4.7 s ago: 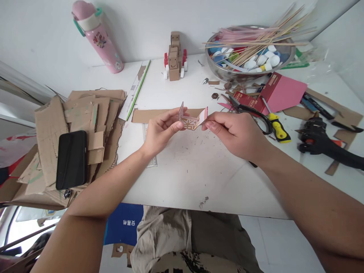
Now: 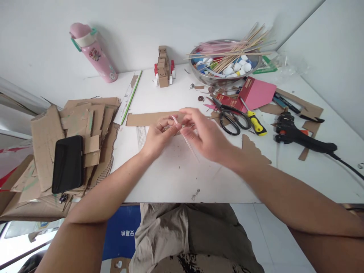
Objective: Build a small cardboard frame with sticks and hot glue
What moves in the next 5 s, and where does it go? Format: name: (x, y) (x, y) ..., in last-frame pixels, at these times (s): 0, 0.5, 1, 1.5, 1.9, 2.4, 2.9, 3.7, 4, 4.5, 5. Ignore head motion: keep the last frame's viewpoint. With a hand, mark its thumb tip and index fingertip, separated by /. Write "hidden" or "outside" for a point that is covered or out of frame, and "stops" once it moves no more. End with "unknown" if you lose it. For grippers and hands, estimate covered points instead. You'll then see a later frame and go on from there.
small folded printed cardboard strip: (172, 124) (174, 128) (174, 126) (179, 134) (178, 134) (177, 133) (176, 125) stops
pink plastic straw: (185, 139) (185, 142) (179, 147) (182, 149) (179, 150) (178, 149) (181, 146) (183, 149) (180, 150) (178, 151) (175, 151)
black-handled scissors: (229, 115) (223, 115) (202, 132) (196, 135) (195, 134) (193, 134) (200, 134) (194, 137) stops
left hand: (182, 124)/(176, 132) (183, 128)/(177, 133) (180, 125)/(176, 134) (185, 127)/(178, 137) (185, 127)/(176, 135) (182, 125)/(177, 133) (182, 124)/(177, 134) (183, 127)/(178, 137) (181, 124)/(185, 130) (182, 123)/(180, 135) (180, 123)/(175, 136)
right hand: (177, 126)/(177, 116) (214, 123)/(230, 122) (201, 133)/(200, 148) (185, 142)/(203, 146) (187, 140)/(201, 146) (173, 138)/(197, 145) (186, 135)/(201, 143) (182, 142)/(195, 143) (180, 142)/(196, 137) (179, 141)/(197, 138) (178, 144)/(194, 139)

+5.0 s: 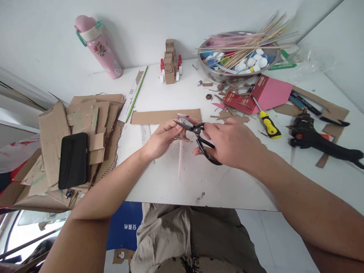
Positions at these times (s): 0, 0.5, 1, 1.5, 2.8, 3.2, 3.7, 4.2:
small folded printed cardboard strip: (183, 129) (181, 130) (182, 130) (177, 121) (184, 120) (186, 122) (189, 126) (191, 129)
pink plastic straw: (181, 152) (175, 156) (173, 157) (183, 146) (198, 125) (201, 126) hidden hidden
black-handled scissors: (201, 136) (201, 138) (201, 137) (231, 113) stops
left hand: (188, 124)/(181, 137) (185, 124)/(191, 131) (185, 124)/(183, 136) (179, 116)/(178, 129) (174, 115)/(176, 100) (176, 118)/(179, 100) (181, 126)/(182, 105) (187, 133)/(186, 111)
right hand: (184, 144)/(200, 140) (185, 145)/(206, 146) (191, 144)/(203, 145) (211, 117)/(235, 123) (203, 130)/(190, 128) (205, 133)/(191, 127) (206, 131)/(194, 131) (202, 132)/(197, 137)

